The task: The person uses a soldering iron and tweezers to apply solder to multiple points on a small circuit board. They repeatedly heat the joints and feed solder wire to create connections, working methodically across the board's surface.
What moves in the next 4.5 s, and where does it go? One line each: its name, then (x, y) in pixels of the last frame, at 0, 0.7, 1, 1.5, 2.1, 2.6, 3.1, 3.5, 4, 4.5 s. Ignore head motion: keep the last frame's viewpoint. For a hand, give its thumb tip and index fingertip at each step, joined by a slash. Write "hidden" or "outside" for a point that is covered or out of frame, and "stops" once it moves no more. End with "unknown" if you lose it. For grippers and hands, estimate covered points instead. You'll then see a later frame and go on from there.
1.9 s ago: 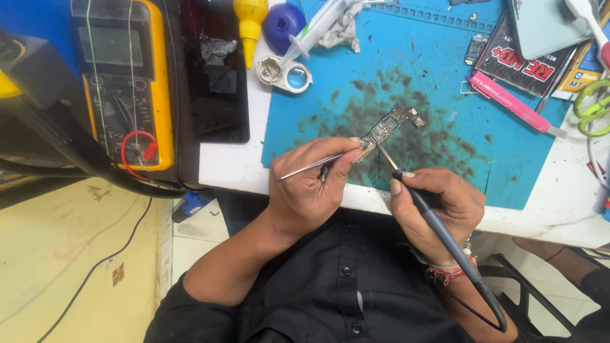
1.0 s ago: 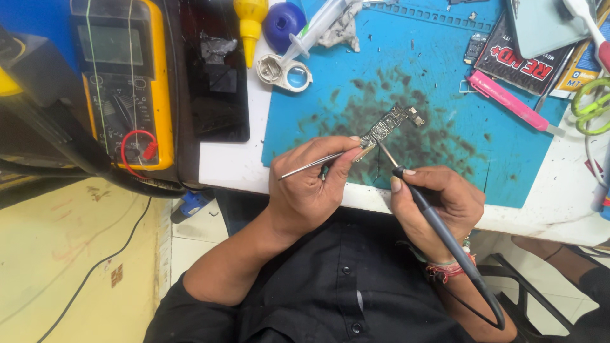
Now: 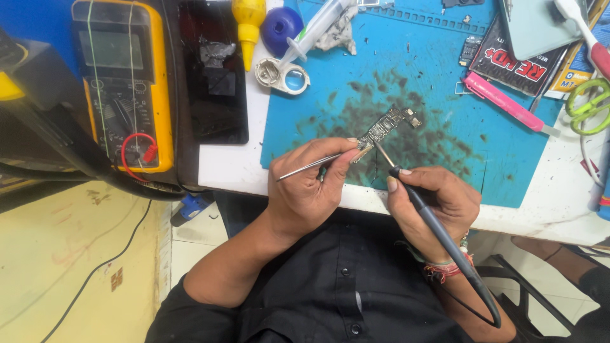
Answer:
soldering iron: (430, 220) (427, 218) (426, 216) (426, 216) (425, 215) (434, 212) (408, 174) (404, 172) (422, 218) (422, 221)
metal tweezers: (315, 163) (315, 164) (315, 164) (316, 164) (316, 165) (317, 165) (302, 166) (304, 168) (319, 167) (319, 168)
small circuit board: (383, 127) (382, 127) (383, 127) (383, 127) (384, 127) (384, 127) (376, 143) (373, 137) (383, 129) (384, 129)
right hand: (393, 180)/(405, 174) (392, 179)/(404, 173) (391, 179)/(404, 172) (391, 179)/(402, 172) (391, 178)/(402, 170) (403, 175)/(415, 163) (397, 155)/(396, 127) (379, 147)/(395, 120) (396, 184)/(407, 167) (389, 181)/(400, 175)

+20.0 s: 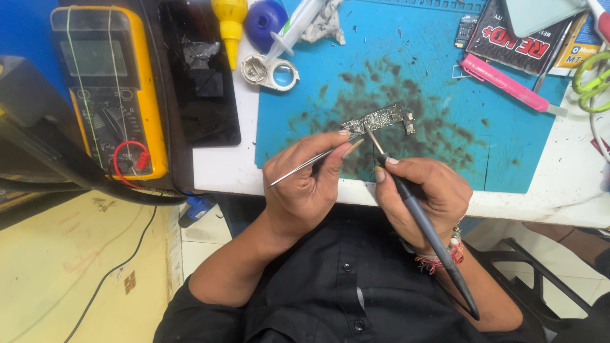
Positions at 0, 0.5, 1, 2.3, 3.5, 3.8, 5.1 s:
soldering iron: (416, 209) (415, 208) (414, 207) (400, 189) (416, 216) stops
metal tweezers: (308, 163) (308, 162) (307, 162) (291, 194) (302, 170) stops
small circuit board: (377, 119) (377, 119) (375, 118) (354, 141) (348, 127) stops
left hand: (348, 146)/(342, 135) (348, 148)/(343, 135) (348, 146)/(342, 135) (322, 171)/(321, 149) (341, 148)/(338, 135) stops
right hand: (380, 171)/(392, 163) (380, 170)/(392, 163) (378, 169)/(391, 161) (379, 156)/(388, 134) (380, 177)/(395, 171) stops

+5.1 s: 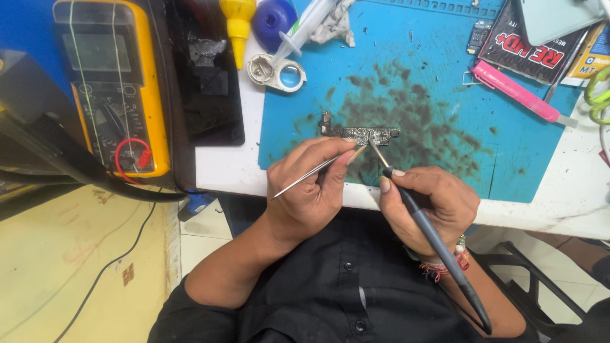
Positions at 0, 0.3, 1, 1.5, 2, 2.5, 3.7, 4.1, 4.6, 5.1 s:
soldering iron: (422, 223) (422, 222) (421, 221) (420, 220) (419, 218) (420, 217) (468, 190) (439, 202) (448, 215) (431, 222)
right hand: (385, 179)/(400, 175) (385, 179)/(398, 173) (385, 178)/(397, 172) (385, 178)/(398, 171) (384, 178)/(397, 172) (384, 177)/(400, 171) (438, 149)/(450, 149) (422, 170)/(427, 160) (412, 179)/(423, 168) (389, 178)/(405, 173)

